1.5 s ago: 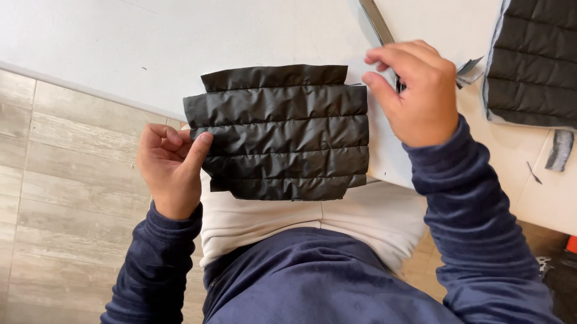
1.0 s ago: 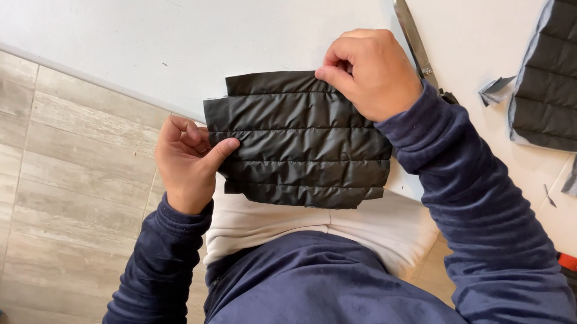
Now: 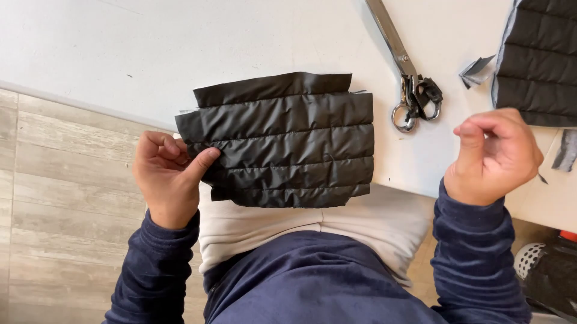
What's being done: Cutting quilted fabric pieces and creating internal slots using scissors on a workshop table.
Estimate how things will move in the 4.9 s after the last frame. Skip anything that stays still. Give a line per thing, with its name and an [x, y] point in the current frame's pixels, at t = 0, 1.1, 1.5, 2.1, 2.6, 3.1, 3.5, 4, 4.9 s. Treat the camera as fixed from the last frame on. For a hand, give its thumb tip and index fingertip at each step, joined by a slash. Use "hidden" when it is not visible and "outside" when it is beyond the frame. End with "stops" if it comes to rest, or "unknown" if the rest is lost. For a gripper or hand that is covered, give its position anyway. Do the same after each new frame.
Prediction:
black quilted fabric piece with notched corners: [279, 140] [284, 140] [282, 133] [291, 113] [291, 113] [288, 119] [257, 121] [267, 102] [270, 99]
left hand: [215, 150]/[174, 154] [201, 144]/[178, 157] [193, 126]/[166, 142] [185, 135]/[187, 150] [212, 175]/[195, 181] [252, 179]/[227, 160] [233, 59]/[229, 50] outside/[87, 20] [160, 89]/[157, 97]
right hand: [469, 115]/[469, 122] [471, 137]/[459, 147] [465, 133]/[457, 148] [464, 132]/[456, 148] [464, 133]/[456, 149] [464, 133]/[456, 152] [462, 133]/[455, 153] [454, 133]/[453, 149] [341, 38]/[344, 28]

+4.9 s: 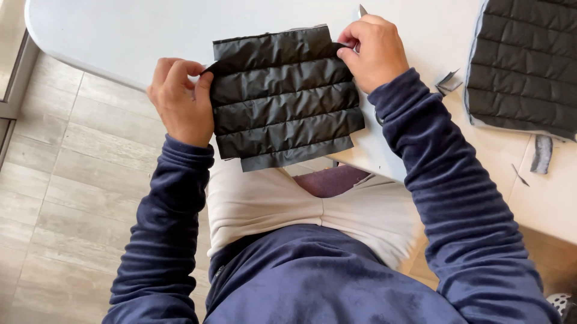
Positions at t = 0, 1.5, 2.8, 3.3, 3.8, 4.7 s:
black quilted fabric piece with notched corners: [284, 97] [363, 161] [350, 161] [333, 166] [294, 134] [318, 121]
large metal scissors: [364, 15] [364, 15] [364, 15] [364, 15] [392, 80] [395, 114]
left hand: [204, 75]/[202, 78] [349, 128]/[345, 103] [348, 161]/[337, 128] [335, 144]/[317, 141] [298, 84]/[283, 98] [297, 69]/[280, 92]
right hand: [341, 50]/[343, 42] [396, 121]/[401, 108] [369, 157]/[382, 159] [372, 149]/[387, 156] [390, 113]/[403, 91] [402, 172]/[374, 118]

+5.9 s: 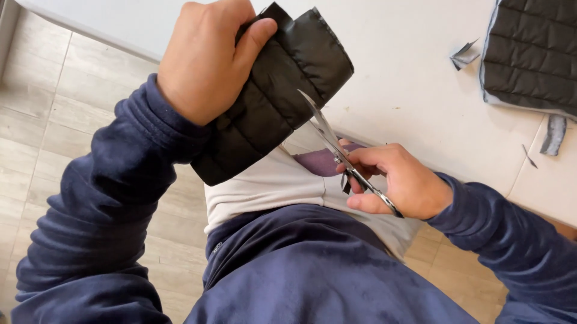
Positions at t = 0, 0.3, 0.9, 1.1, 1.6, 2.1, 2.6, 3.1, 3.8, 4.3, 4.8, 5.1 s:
black quilted fabric piece with notched corners: [270, 97] [272, 100] [271, 106] [270, 107] [270, 108] [269, 109] [269, 109] [276, 112] [248, 98] [310, 162] [302, 104] [307, 99]
large metal scissors: [339, 153] [331, 149] [328, 146] [328, 146] [328, 145] [328, 146] [328, 148] [328, 144] [344, 171] [420, 100] [434, 125] [373, 167]
left hand: [270, 22]/[233, 46] [273, 30]/[243, 46] [267, 31]/[251, 38] [267, 34]/[252, 42] [265, 34]/[248, 44] [265, 36]/[249, 47] [266, 38]/[249, 49] [273, 43]/[258, 50] [229, 21]/[205, 51] [323, 113]/[332, 131] [301, 73]/[301, 47] [312, 69]/[312, 45]
right hand: [346, 200]/[340, 176] [335, 194]/[334, 170] [329, 191]/[330, 168] [328, 189]/[328, 167] [329, 185]/[336, 168] [333, 184]/[334, 166] [336, 184]/[342, 172] [333, 180]/[330, 161] [353, 210]/[350, 192] [371, 137]/[396, 113] [402, 160]/[410, 141] [367, 205]/[364, 189]

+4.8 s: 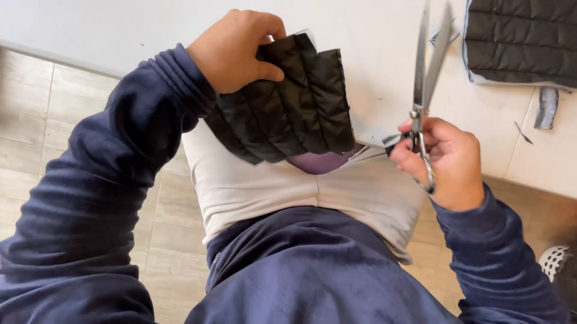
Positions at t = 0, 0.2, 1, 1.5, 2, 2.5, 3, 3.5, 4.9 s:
black quilted fabric piece with notched corners: [284, 106] [289, 100] [303, 96] [313, 92] [325, 100] [334, 101] [331, 115] [330, 115] [326, 116]
large metal scissors: [417, 115] [361, 167] [338, 157] [351, 161] [353, 178] [359, 164] [360, 152] [354, 149] [350, 147]
left hand: [279, 75]/[276, 48] [290, 69]/[287, 44] unknown
right hand: [391, 153]/[398, 133] [361, 202]/[357, 185] [334, 191]/[334, 177] [344, 191]/[344, 181] [350, 210]/[347, 201] [349, 198]/[350, 187] [349, 181]/[343, 168] [339, 176]/[342, 163] [334, 171]/[338, 164]

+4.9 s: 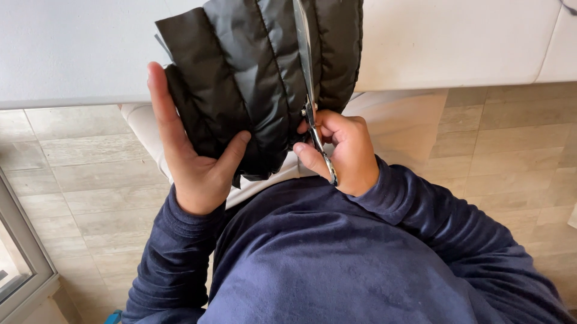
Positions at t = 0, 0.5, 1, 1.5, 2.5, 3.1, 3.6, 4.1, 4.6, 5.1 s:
black quilted fabric piece with notched corners: [261, 83] [256, 83] [253, 87] [253, 90] [250, 99] [245, 108] [241, 108] stops
large metal scissors: [310, 110] [308, 111] [306, 111] [306, 113] [310, 120] [316, 135] [314, 136] stops
left hand: [243, 129]/[154, 74] [238, 130]/[148, 79] [233, 134]/[143, 83] [233, 137]/[145, 84] [222, 143]/[144, 83] [211, 150]/[131, 79] [207, 150]/[125, 79] [209, 151]/[125, 81] [208, 150]/[127, 79] [215, 150]/[101, 77]
right hand: [296, 147]/[302, 135] [295, 150]/[300, 138] [293, 148]/[299, 136] [298, 157]/[296, 141] [307, 160]/[308, 146] [317, 170]/[317, 155] stops

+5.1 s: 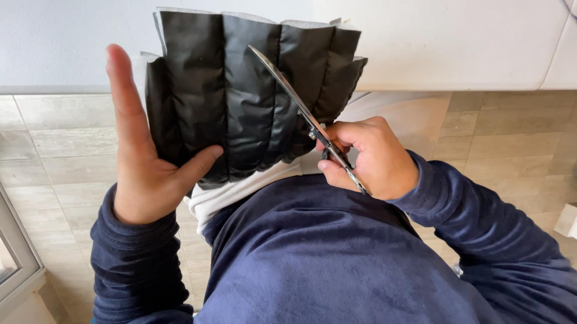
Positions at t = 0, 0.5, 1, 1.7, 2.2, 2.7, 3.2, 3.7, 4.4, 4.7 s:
black quilted fabric piece with notched corners: [250, 97] [255, 70] [287, 64] [288, 83] [284, 84] [283, 86] [279, 86] [182, 1] [260, 17] [280, 30]
large metal scissors: [317, 131] [320, 138] [324, 121] [311, 119] [310, 119] [308, 120] [308, 123] [352, 151] [349, 141] [352, 136]
left hand: [220, 141]/[109, 60] [220, 70]/[208, 12] [279, 51]/[244, 42] [272, 62]/[256, 17] [270, 65]/[255, 20] [270, 67]/[254, 24] [265, 64]/[245, 15] outside outside [223, 23]/outside
right hand: [321, 164]/[321, 152] [324, 180]/[316, 164] [326, 164]/[319, 148] [298, 158]/[298, 142] [301, 156]/[300, 144] [302, 155]/[298, 143] [303, 161]/[299, 148] [350, 188]/[343, 172] [344, 179]/[339, 164] [346, 174]/[340, 160]

